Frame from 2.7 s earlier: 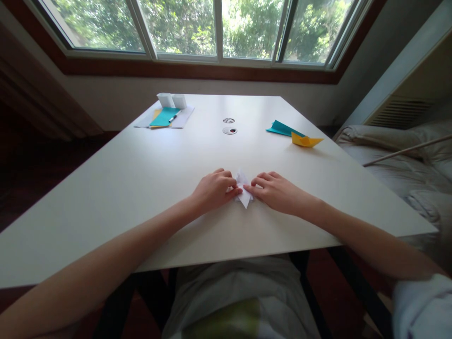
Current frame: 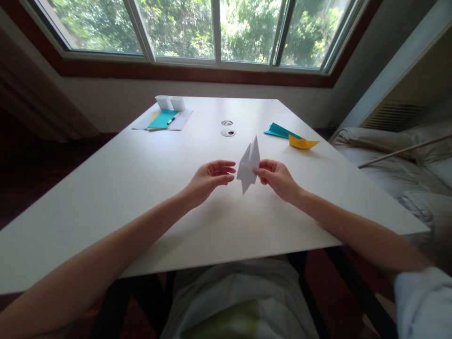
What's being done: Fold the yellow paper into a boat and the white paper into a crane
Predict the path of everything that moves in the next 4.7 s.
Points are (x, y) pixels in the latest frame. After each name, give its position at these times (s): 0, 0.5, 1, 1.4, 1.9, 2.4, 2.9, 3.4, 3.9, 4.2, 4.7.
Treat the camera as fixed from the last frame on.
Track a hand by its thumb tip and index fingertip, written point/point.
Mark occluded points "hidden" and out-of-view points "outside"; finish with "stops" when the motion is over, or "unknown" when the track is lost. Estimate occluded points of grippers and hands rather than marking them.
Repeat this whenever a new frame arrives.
white paper crane: (248, 168) (243, 191) (241, 193) (241, 188) (241, 186) (242, 193) (240, 189) (240, 191) (243, 185) (243, 177) (242, 181)
left hand: (236, 177)/(236, 165) (230, 182)/(237, 182) (229, 197)/(237, 192) (236, 188)/(237, 186) (235, 185)/(237, 169) (237, 189)/(245, 190) (227, 192)/(233, 195) (231, 189)/(239, 187) (235, 183)/(239, 184) (232, 173)/(232, 171) (238, 187)/(234, 168)
right hand: (253, 170)/(255, 170) (253, 187)/(247, 188) (251, 196)/(241, 189) (249, 185)/(245, 183) (247, 184)/(242, 166) (245, 186)/(242, 185) (248, 187)/(244, 186) (251, 191)/(243, 186) (252, 192)/(242, 183) (252, 174)/(249, 175) (250, 180)/(249, 180)

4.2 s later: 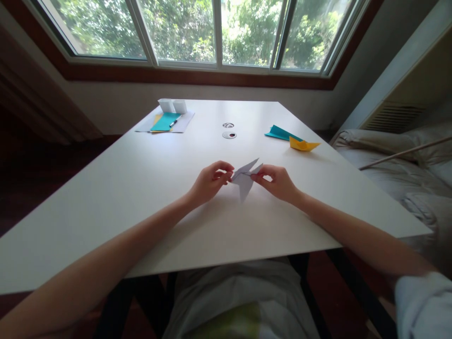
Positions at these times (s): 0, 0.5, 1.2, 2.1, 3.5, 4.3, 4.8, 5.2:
white paper crane: (244, 179) (243, 183) (243, 182) (244, 186) (247, 185) (239, 188) (243, 197) (243, 179)
left hand: (234, 175)/(233, 173) (239, 188)/(235, 171) (238, 187)/(237, 167) (240, 188)/(240, 185) (234, 183)/(231, 184) (239, 185)/(237, 187) (243, 193)/(242, 192) (240, 180)/(230, 176)
right hand: (252, 176)/(250, 177) (250, 182)/(250, 182) (250, 190)/(249, 187) (254, 187)/(251, 186) (259, 183)/(258, 185) (257, 188)/(256, 187) (251, 180)/(250, 161) (254, 174)/(255, 166)

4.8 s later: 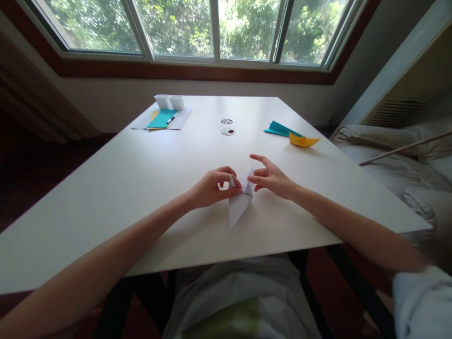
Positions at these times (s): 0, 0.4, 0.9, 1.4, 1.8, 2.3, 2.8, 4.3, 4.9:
white paper crane: (241, 195) (241, 176) (240, 188) (243, 191) (243, 191) (244, 191) (243, 184) stops
left hand: (240, 190)/(240, 190) (237, 177)/(227, 174) (236, 185)/(233, 178) (230, 188)/(228, 180) (229, 188)/(228, 181) (229, 188)/(227, 180) (230, 188)/(232, 178) (233, 177)/(230, 180) (232, 171)/(230, 172)
right hand: (249, 178)/(248, 158) (252, 171)/(253, 163) (251, 188)/(253, 191) (259, 189)/(260, 192) (262, 188)/(262, 192) (263, 188)/(264, 191) (259, 171)/(255, 170) (252, 176)/(250, 176) (253, 177)/(250, 176)

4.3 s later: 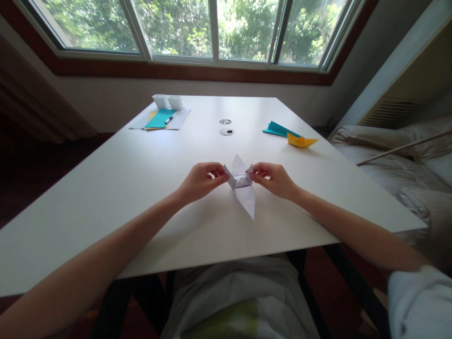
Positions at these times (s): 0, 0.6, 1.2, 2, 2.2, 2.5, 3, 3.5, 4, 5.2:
white paper crane: (242, 183) (241, 185) (244, 187) (253, 194) (252, 194) (251, 197) (253, 199) (251, 198) (252, 197) (240, 182)
left hand: (231, 177)/(228, 179) (229, 170)/(228, 171) (230, 172)/(230, 170) (238, 176)/(238, 177) (237, 177)/(237, 176) (236, 177)/(237, 176) (241, 177)/(241, 177) (241, 174)/(240, 175) (240, 174)/(239, 176) (237, 181)/(233, 179)
right hand: (250, 176)/(248, 176) (251, 176)/(248, 175) (250, 176)/(249, 176) (240, 177)/(241, 178) (241, 176)/(239, 178) (239, 179)/(238, 180) (241, 179)/(241, 181) (240, 181)/(241, 181) (240, 184)/(243, 183) (249, 174)/(248, 168)

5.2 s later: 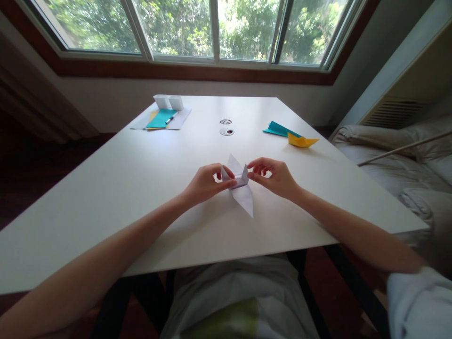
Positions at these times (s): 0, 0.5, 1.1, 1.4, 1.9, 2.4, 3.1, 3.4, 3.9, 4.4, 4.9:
white paper crane: (239, 183) (238, 181) (237, 183) (233, 189) (234, 189) (235, 190) (229, 194) stops
left hand: (237, 181)/(233, 180) (235, 186)/(232, 179) (229, 177)/(231, 175) (234, 185)/(234, 180) (235, 186)/(231, 184) (236, 186)/(232, 184) (242, 191)/(240, 184) (241, 187)/(238, 184) stops
right hand: (249, 174)/(248, 168) (243, 199)/(237, 184) (253, 182)/(244, 180) (250, 187)/(239, 182) (253, 184)/(244, 181) (252, 183)/(243, 182) (246, 185)/(245, 186) (248, 186)/(244, 186) (250, 182)/(249, 181) (250, 180)/(249, 180) (255, 175)/(252, 175)

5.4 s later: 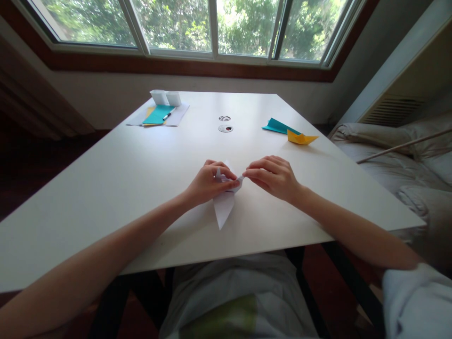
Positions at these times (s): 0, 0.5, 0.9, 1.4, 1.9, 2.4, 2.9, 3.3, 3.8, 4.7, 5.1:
right hand: (249, 176)/(244, 176) (246, 180)/(244, 181) stops

